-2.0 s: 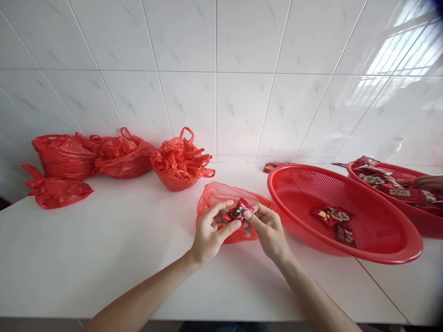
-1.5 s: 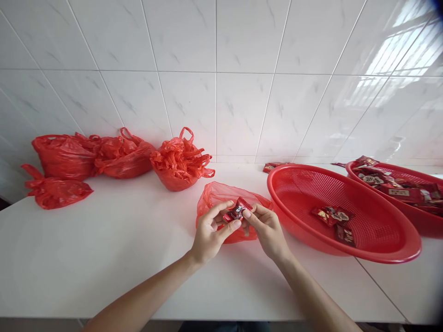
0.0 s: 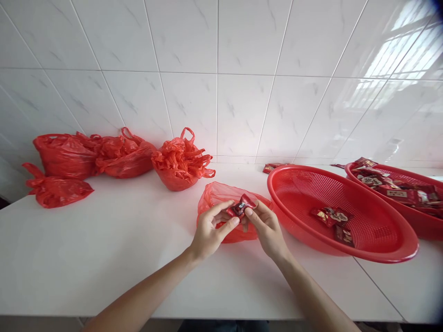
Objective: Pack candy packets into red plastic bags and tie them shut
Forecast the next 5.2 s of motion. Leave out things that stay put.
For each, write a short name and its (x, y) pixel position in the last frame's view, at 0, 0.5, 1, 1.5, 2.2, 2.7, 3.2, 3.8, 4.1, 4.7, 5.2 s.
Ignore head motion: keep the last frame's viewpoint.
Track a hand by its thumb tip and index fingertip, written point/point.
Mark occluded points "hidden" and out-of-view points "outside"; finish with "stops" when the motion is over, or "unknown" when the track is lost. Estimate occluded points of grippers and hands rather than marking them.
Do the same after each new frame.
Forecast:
red plastic bag: (228, 207) (232, 217) (231, 217) (229, 217) (218, 203) (220, 207) (231, 221) (243, 219) (248, 216) (247, 227) (245, 234)
red candy packet: (239, 207) (229, 215) (232, 215) (232, 215) hidden hidden hidden hidden hidden hidden hidden
left hand: (237, 218)/(235, 201) (218, 212)/(218, 206) (204, 216)/(210, 206) (197, 213)/(202, 209) (183, 153)/(190, 147) (199, 141)/(204, 130) (258, 163)/(260, 156) (230, 148)/(233, 128) (218, 152)/(219, 130) (226, 184)/(225, 185) (261, 179)/(235, 187)
right hand: (248, 210)/(245, 213) (240, 219)/(235, 215) (258, 236)/(251, 223) (257, 242)/(254, 224) (282, 185)/(282, 161) (278, 175)/(273, 153) (264, 169)/(259, 147) (283, 171)/(275, 179) (294, 168)/(288, 175) (289, 177)/(283, 186) (245, 189)/(248, 200)

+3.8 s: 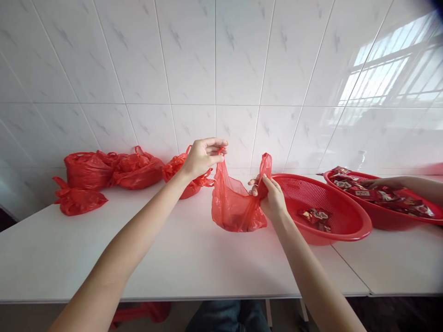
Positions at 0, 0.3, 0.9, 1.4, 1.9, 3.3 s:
red plastic bag: (237, 207) (241, 205) (241, 215) (239, 217) (237, 219) (234, 219)
left hand: (226, 158)/(228, 146) (218, 160)/(219, 147) (224, 183)/(224, 186) (247, 178)/(231, 185) (245, 185)/(227, 190) (220, 190)/(219, 188)
right hand: (263, 173)/(259, 180) (271, 171)/(268, 177) (268, 178)/(265, 185) (238, 187)/(241, 194) (246, 195)/(240, 189) (255, 207)/(255, 212)

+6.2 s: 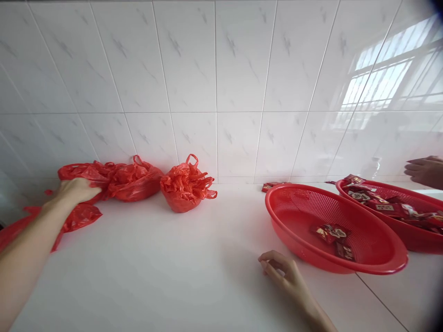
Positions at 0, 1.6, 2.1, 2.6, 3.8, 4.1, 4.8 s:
bundle of red plastic bags: (186, 187) hidden (186, 184) (194, 187) (194, 188) (196, 186) (207, 187)

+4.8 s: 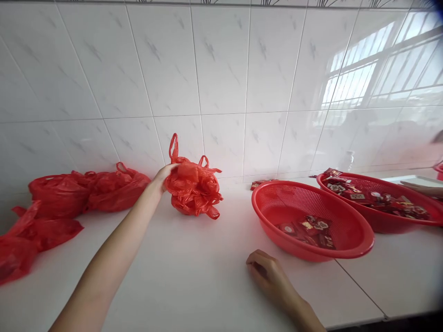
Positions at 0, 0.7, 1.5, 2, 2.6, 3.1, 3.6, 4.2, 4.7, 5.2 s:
red plastic bag: (181, 175) (224, 240) (207, 252) (211, 245) (213, 246) (217, 254) (216, 254) (212, 251) (215, 257) (219, 256)
left hand: (184, 165)/(185, 167) (220, 232)/(230, 211) (216, 226)/(200, 237) (207, 231)/(189, 235) (182, 245)/(200, 245) (214, 246)/(210, 254) (184, 261)/(185, 258) (194, 262)/(198, 262) (187, 278)/(201, 261) (196, 270)/(201, 260)
right hand: (253, 266)/(249, 271) (245, 234)/(244, 223) (235, 247)/(221, 242) (236, 250)/(235, 265) (232, 259)/(237, 241) (241, 255)/(234, 261) (249, 274)/(247, 253) (231, 259)/(234, 256) (246, 272)/(244, 252) (243, 272)/(245, 254)

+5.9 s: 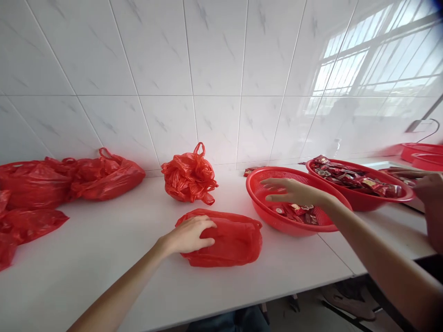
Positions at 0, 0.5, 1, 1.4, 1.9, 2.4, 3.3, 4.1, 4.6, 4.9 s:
red plastic bag: (221, 239) (221, 239) (221, 239) (221, 239) (221, 239) (221, 239) (221, 239) (221, 225) (218, 224) (217, 221)
handful of candy packets: (300, 214) (288, 211) (280, 209) (278, 205) (276, 183) (217, 226) (215, 232) (218, 229) (219, 229) (221, 220)
left hand: (213, 240)/(217, 230) (251, 290)/(257, 291) (269, 315)/(268, 316) (268, 312)/(269, 312) (268, 311)/(271, 311) (260, 293)/(265, 291) (235, 269)/(244, 269) (212, 235)/(200, 254) (211, 232)/(206, 239) (213, 226)/(210, 221)

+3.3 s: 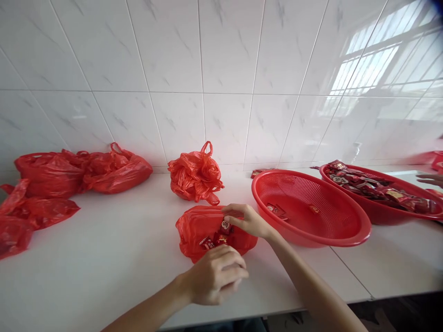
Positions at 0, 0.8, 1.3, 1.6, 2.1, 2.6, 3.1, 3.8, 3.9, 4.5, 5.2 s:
red plastic bag: (213, 231) (222, 230) (221, 228) (220, 223) (222, 220) (222, 221) (223, 221) (221, 224) (220, 223) (221, 223) (218, 219)
handful of candy packets: (219, 235) (221, 231) (222, 231) (225, 222) (225, 221) (225, 221) (225, 221) (221, 224) (222, 222) (223, 223) (221, 217)
left hand: (238, 278)/(248, 279) (215, 238)/(201, 257) (215, 234)/(209, 241) (216, 228)/(213, 223) (216, 227)/(213, 220) (215, 227)/(214, 221) (214, 228)/(214, 223) (219, 238)/(222, 232) (217, 236)/(217, 229) (219, 236)/(225, 230) (199, 216)/(206, 208)
right hand: (226, 219)/(220, 214) (233, 238)/(225, 219) (235, 226)/(226, 221) (243, 235)/(234, 229) outside outside outside (225, 233)/(225, 216) (225, 234)/(227, 211) (230, 236)/(227, 210) (233, 223)/(229, 207)

